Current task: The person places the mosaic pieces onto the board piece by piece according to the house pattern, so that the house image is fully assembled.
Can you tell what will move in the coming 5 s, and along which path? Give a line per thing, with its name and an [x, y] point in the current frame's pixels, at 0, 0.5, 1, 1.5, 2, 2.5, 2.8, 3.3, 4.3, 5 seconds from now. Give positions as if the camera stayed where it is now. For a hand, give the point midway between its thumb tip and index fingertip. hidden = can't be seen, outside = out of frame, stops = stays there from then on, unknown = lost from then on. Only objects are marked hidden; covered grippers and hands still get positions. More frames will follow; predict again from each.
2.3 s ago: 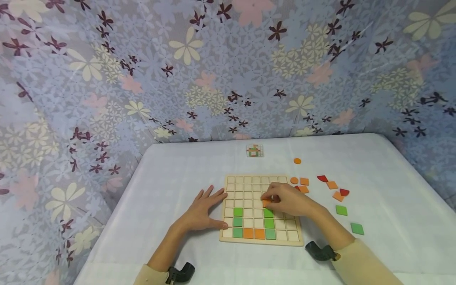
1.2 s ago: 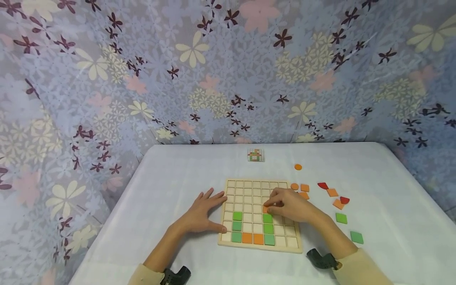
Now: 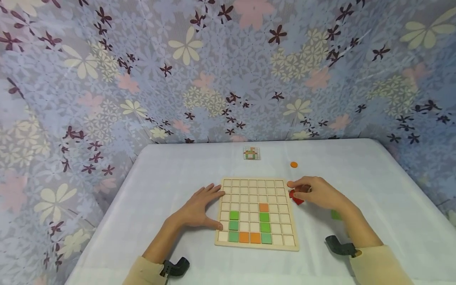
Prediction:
red quarter-circle tile: [292, 193] [292, 193] [292, 193] [292, 193] [292, 193] [292, 194] [293, 195] [294, 195] [289, 193] [281, 199]
right hand: [296, 190] [304, 190] [306, 192] [306, 192] [305, 193] [296, 192] [298, 193] [300, 192] [294, 193] [284, 200]

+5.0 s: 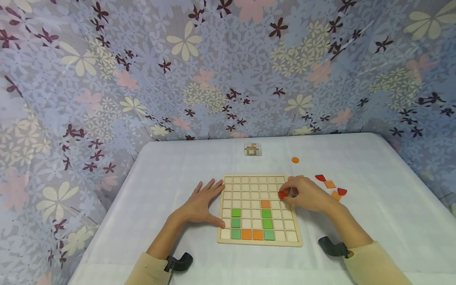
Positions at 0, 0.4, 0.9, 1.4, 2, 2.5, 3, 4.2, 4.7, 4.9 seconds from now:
red quarter-circle tile: [283, 195] [278, 199] [275, 204] stops
orange square tile: hidden hidden hidden hidden [308, 193] [305, 193] [297, 193] [285, 196] [281, 198] [279, 199]
right hand: [286, 196] [281, 200] [277, 204] [289, 196] [308, 193] [306, 193] [299, 193] [286, 196] [282, 198] [280, 199]

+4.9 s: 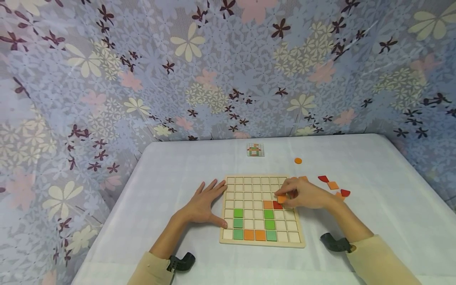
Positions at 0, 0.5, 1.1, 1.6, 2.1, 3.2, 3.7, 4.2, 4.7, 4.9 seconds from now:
orange square tile: [281, 199] [276, 202] [269, 203] [265, 203] [262, 204] [257, 204] stops
right hand: [283, 199] [278, 200] [270, 202] [267, 202] [265, 203] [260, 204] [263, 204] [265, 201] [279, 194] [285, 190]

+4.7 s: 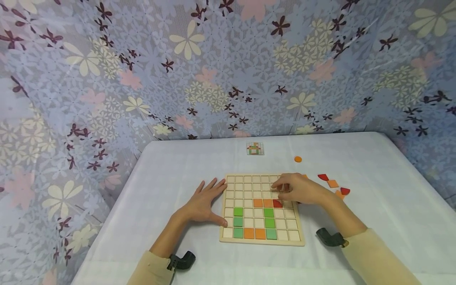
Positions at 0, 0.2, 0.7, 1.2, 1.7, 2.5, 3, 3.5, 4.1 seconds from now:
orange square tile: [304, 176] [304, 176] [304, 176] [302, 181] [300, 180] [283, 188] [274, 192] [268, 196] [262, 200]
right hand: [279, 192] [285, 189] [301, 181] [308, 180] [305, 180] [288, 188] [278, 192] [272, 195] [266, 199]

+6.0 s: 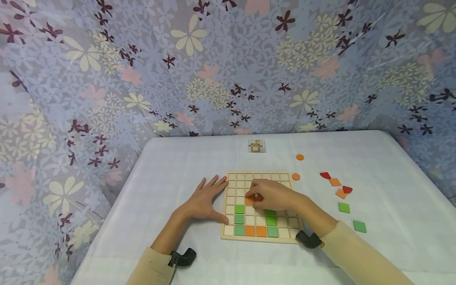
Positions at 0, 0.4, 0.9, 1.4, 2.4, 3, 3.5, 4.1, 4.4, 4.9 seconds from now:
orange square tile: [335, 182] [335, 182] [335, 182] [335, 182] [335, 182] [334, 182] [326, 182] [312, 183] [303, 185] [294, 188]
right hand: [254, 201] [259, 199] [279, 190] [300, 183] [335, 179] [334, 183] [327, 182] [315, 183] [306, 184] [296, 188]

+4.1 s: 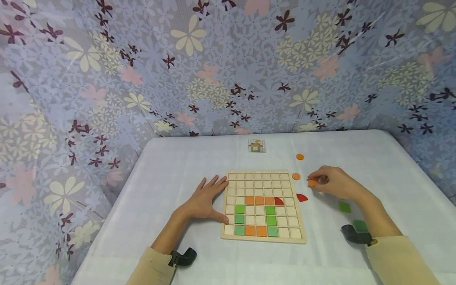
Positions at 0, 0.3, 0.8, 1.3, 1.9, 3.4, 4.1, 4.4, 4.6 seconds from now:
orange square tile: [312, 183] [303, 185] [294, 188] [284, 191] [272, 194] [248, 196] [239, 196] stops
right hand: [315, 183] [306, 184] [296, 188] [285, 191] [274, 193] [251, 197] [243, 197] stops

